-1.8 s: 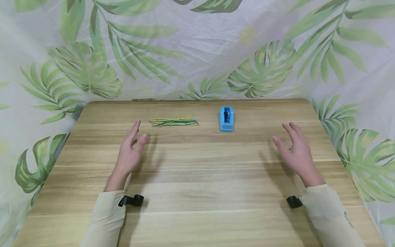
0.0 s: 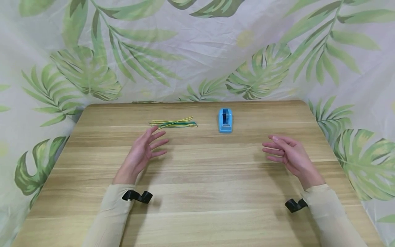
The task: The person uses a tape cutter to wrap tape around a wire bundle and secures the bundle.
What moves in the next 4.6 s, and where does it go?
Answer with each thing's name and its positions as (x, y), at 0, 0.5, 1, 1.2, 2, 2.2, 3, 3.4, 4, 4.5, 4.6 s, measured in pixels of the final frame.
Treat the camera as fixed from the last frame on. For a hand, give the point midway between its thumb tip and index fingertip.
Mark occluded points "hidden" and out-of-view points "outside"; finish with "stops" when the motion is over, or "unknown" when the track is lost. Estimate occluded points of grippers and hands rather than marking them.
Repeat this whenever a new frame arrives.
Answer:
left hand: (149, 127) (164, 122) (180, 117) (186, 114) (200, 107) (203, 106) (214, 109) (214, 112) stops
right hand: (262, 138) (255, 136) (248, 132) (243, 130) (230, 122) (229, 121) (226, 121) (223, 123) stops

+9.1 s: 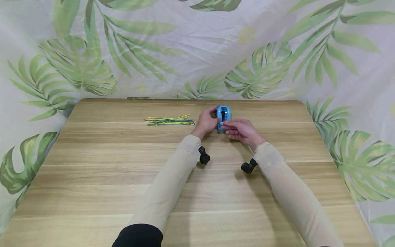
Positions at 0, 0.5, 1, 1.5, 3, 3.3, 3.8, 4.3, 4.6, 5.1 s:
right hand: (217, 123) (217, 124) (217, 126) (218, 127) (218, 129) (218, 130) (219, 132) stops

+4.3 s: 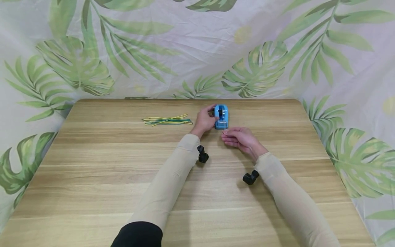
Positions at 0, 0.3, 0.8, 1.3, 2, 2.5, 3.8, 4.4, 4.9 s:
right hand: (216, 132) (216, 132) (217, 134) (217, 134) (216, 135) (216, 136) (217, 139) stops

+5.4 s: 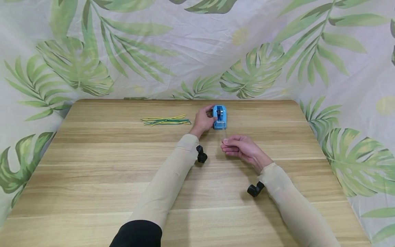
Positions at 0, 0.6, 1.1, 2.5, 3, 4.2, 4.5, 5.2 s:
right hand: (216, 142) (217, 144) (217, 145) (217, 148) (217, 150) (218, 150) (218, 151) (217, 156)

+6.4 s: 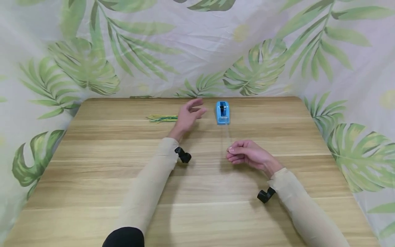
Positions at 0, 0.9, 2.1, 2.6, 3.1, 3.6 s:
left hand: (197, 105) (166, 116) (166, 122) stops

